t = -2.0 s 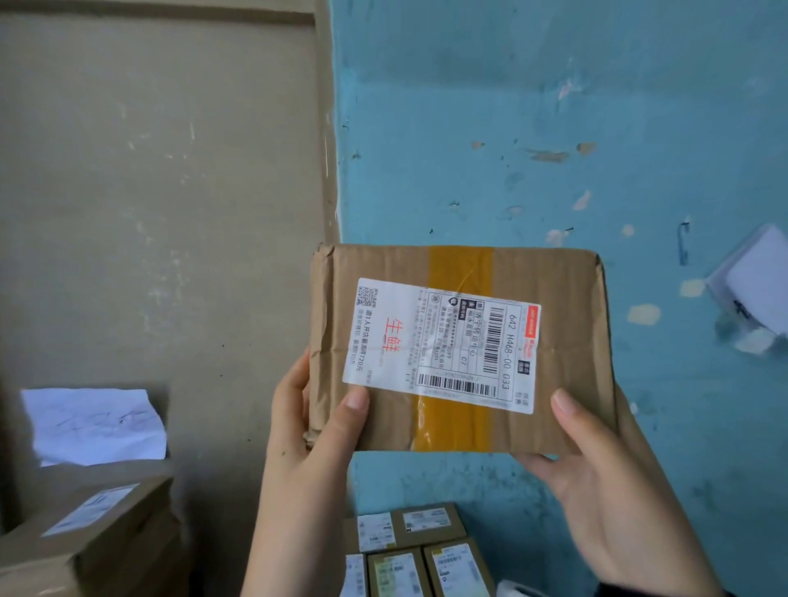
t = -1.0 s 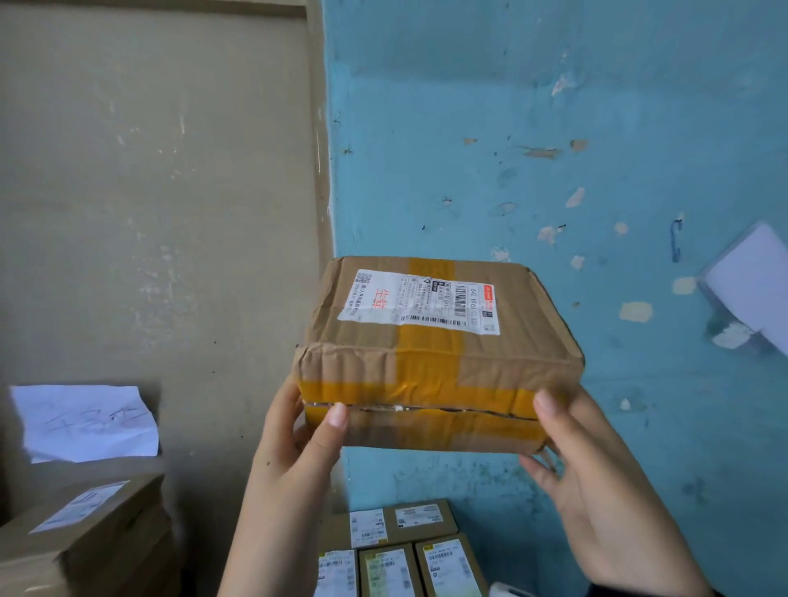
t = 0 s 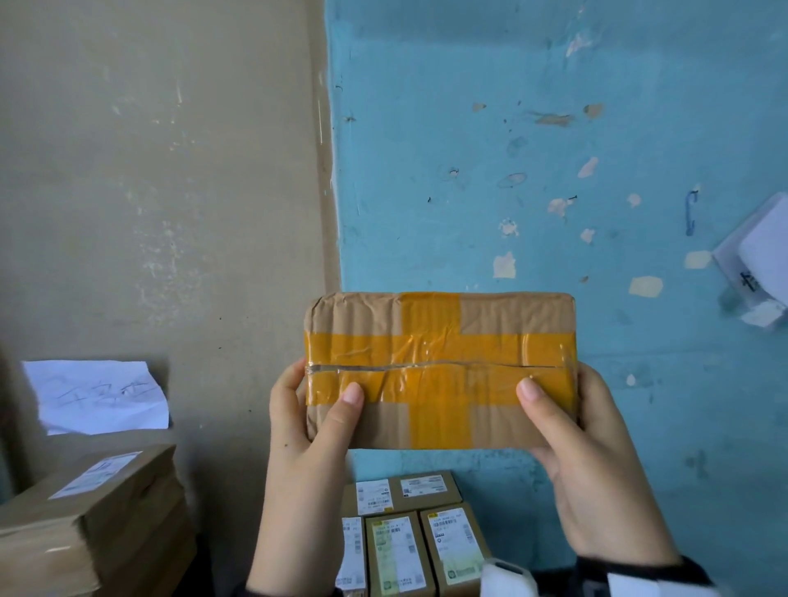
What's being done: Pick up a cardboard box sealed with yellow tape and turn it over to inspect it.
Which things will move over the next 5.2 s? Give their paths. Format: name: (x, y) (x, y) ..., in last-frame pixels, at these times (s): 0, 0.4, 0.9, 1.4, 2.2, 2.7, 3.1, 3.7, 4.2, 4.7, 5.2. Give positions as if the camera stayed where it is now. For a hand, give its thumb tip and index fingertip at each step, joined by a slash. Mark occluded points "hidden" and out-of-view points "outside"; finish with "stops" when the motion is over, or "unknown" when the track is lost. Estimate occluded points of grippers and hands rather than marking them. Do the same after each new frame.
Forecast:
cardboard box with yellow tape: (441, 370) (444, 369) (434, 335) (420, 371) (409, 369) (408, 360) (383, 358) (367, 405) (332, 437) (308, 446) (281, 453)
left hand: (355, 398)/(329, 351) (357, 397)/(338, 356) (360, 409)/(332, 355) (347, 411)/(299, 365) (331, 441)/(285, 376) (320, 418)/(292, 365) (284, 428)/(272, 374) (273, 447)/(254, 407) (253, 464)/(198, 417) (213, 510)/(157, 441) (170, 506)/(150, 456)
right hand: (534, 399)/(520, 353) (536, 394)/(520, 355) (565, 388)/(530, 361) (498, 421)/(518, 353) (477, 439)/(501, 357) (470, 404)/(482, 361) (486, 396)/(476, 376) (445, 445)/(441, 402) (406, 489)/(418, 421) (383, 460)/(405, 436) (408, 461)/(390, 464)

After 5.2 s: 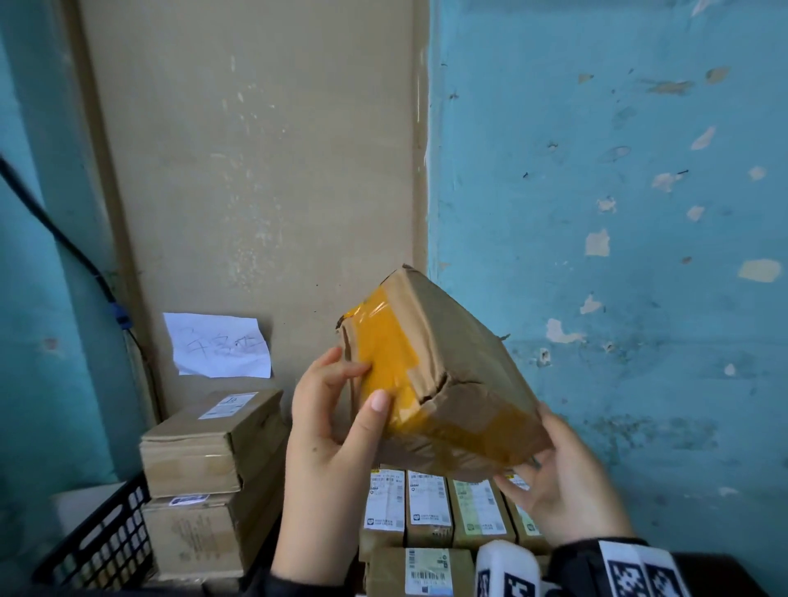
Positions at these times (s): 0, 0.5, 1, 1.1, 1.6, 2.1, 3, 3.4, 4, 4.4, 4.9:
cardboard box with yellow tape: (437, 379) (434, 366) (437, 369) (438, 370) (449, 381) (450, 348) (429, 362) (421, 369) (448, 348) (426, 353) (435, 348)
left hand: (395, 393)/(368, 361) (425, 431)/(392, 354) (444, 425)/(401, 354) (447, 425)/(403, 353) (442, 430)/(406, 361) (401, 411)/(426, 380) (356, 395)/(299, 363) (348, 398)/(318, 361) (334, 388)/(331, 360) (361, 395)/(376, 372) (422, 409)/(391, 351)
right hand: (529, 404)/(512, 405) (508, 399)/(493, 384) (497, 378)/(465, 367) (490, 407)/(460, 362) (465, 433)/(473, 366) (537, 380)/(501, 359) (534, 405)/(532, 373) (501, 395)/(502, 354) (537, 371)/(523, 362) (496, 390)/(504, 339) (458, 410)/(462, 348)

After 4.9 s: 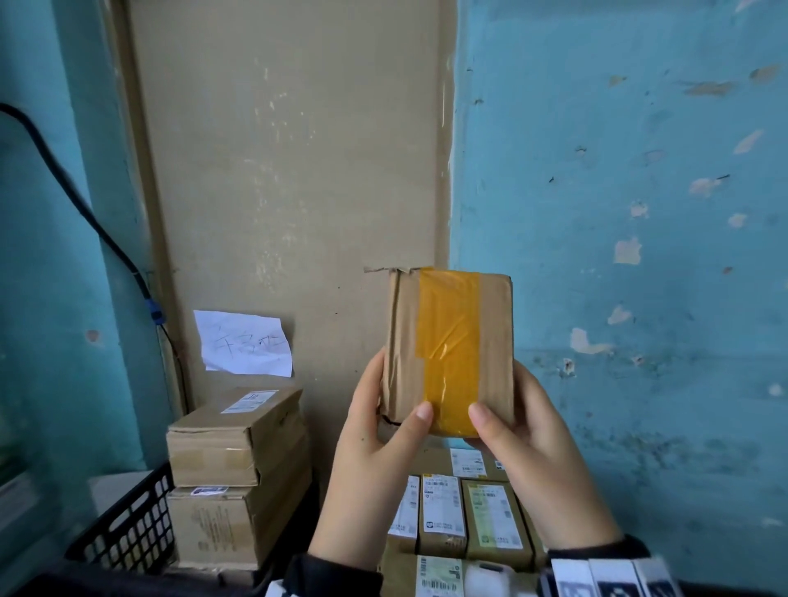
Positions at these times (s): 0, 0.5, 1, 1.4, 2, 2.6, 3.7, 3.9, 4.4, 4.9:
cardboard box with yellow tape: (448, 351) (469, 336) (435, 341) (409, 353) (439, 383) (417, 378) (424, 397) (460, 427) (405, 475) (111, 428)
left hand: (433, 411)/(404, 352) (464, 434)/(414, 352) (443, 429)/(407, 367) (385, 401)/(383, 359) (373, 394)/(381, 366) (364, 395)/(356, 364) (354, 413)/(367, 381) (390, 437)/(400, 405) (332, 489)/(343, 451) (34, 445)/(59, 413)
right hand: (470, 414)/(478, 353) (539, 401)/(506, 350) (484, 408)/(493, 339) (480, 400)/(473, 357) (475, 407)/(510, 346) (465, 409)/(466, 370) (468, 448)/(472, 406) (506, 479)/(515, 434) (446, 537)/(459, 476) (158, 483)/(147, 437)

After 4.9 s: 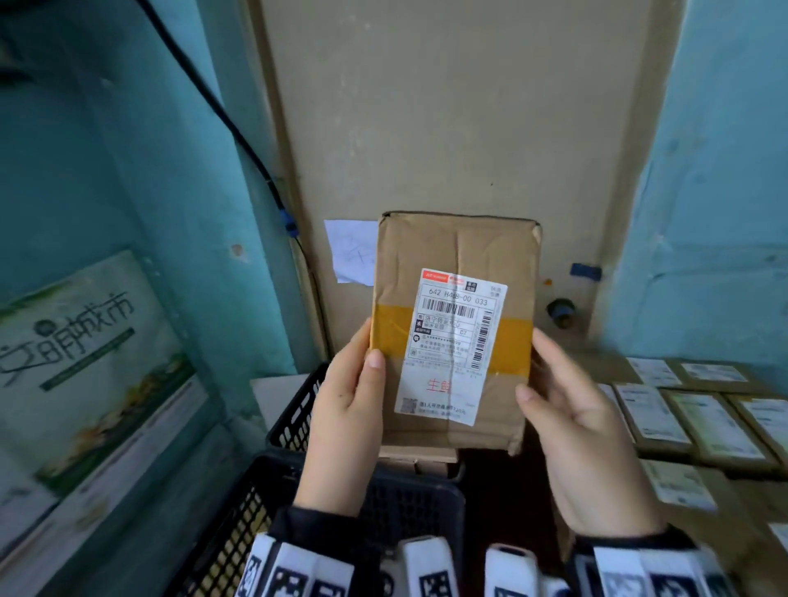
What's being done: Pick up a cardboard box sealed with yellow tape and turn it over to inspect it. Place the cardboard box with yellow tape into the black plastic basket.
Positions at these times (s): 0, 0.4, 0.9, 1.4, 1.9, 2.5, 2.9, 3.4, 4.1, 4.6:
cardboard box with yellow tape: (454, 330) (330, 339) (324, 349) (277, 413) (261, 462) (255, 525) (268, 536) (275, 558) (280, 548) (287, 546)
left hand: (375, 348)/(386, 314) (264, 353)/(280, 323) (268, 363)/(281, 338) (223, 427)/(239, 407) (219, 470)/(228, 447) (213, 538)/(222, 514) (242, 555)/(230, 525) (257, 568)/(247, 570) (276, 584)/(274, 581) (285, 582)/(289, 582)
right hand: (512, 388)/(519, 339) (375, 376)/(365, 331) (362, 380)/(353, 336) (315, 434)/(308, 397) (295, 477)/(286, 454) (281, 534)/(278, 530) (290, 552)/(286, 548) (298, 551)/(293, 550) (302, 524)/(304, 508) (308, 530)/(307, 515)

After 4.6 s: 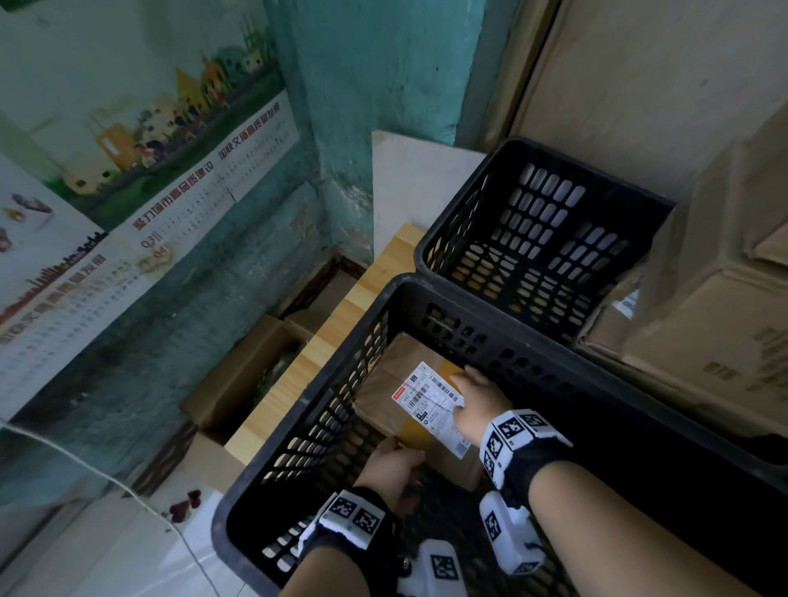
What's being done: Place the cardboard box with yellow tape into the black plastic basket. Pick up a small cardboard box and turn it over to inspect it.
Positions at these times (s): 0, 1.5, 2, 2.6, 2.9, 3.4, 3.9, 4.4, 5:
cardboard box with yellow tape: (421, 409) (469, 426) (469, 426) (469, 426) (469, 426) (469, 426) (469, 426) hidden hidden

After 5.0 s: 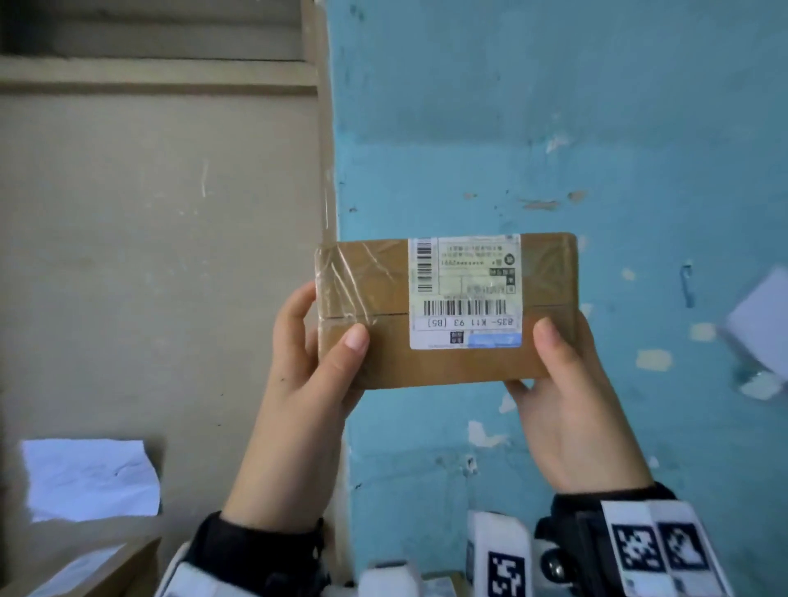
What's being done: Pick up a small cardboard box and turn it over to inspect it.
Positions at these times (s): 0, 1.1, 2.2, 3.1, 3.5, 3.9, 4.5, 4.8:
small cardboard box with clear tape: (447, 310) (421, 420) (401, 419) (391, 424) (390, 427) (390, 432) (386, 424) (399, 431)
left hand: (360, 346)/(344, 285) (379, 485)/(380, 478) (380, 495)/(367, 444) (377, 491)/(337, 431) (355, 512)/(337, 437) (345, 510)/(340, 440) (327, 484)/(321, 453) (363, 493)/(352, 440)
right hand: (525, 336)/(516, 295) (445, 488)/(461, 396) (412, 489)/(434, 403) (421, 482)/(438, 436) (415, 520)/(419, 437) (418, 504)/(419, 443) (432, 502)/(449, 431) (419, 507)/(430, 433)

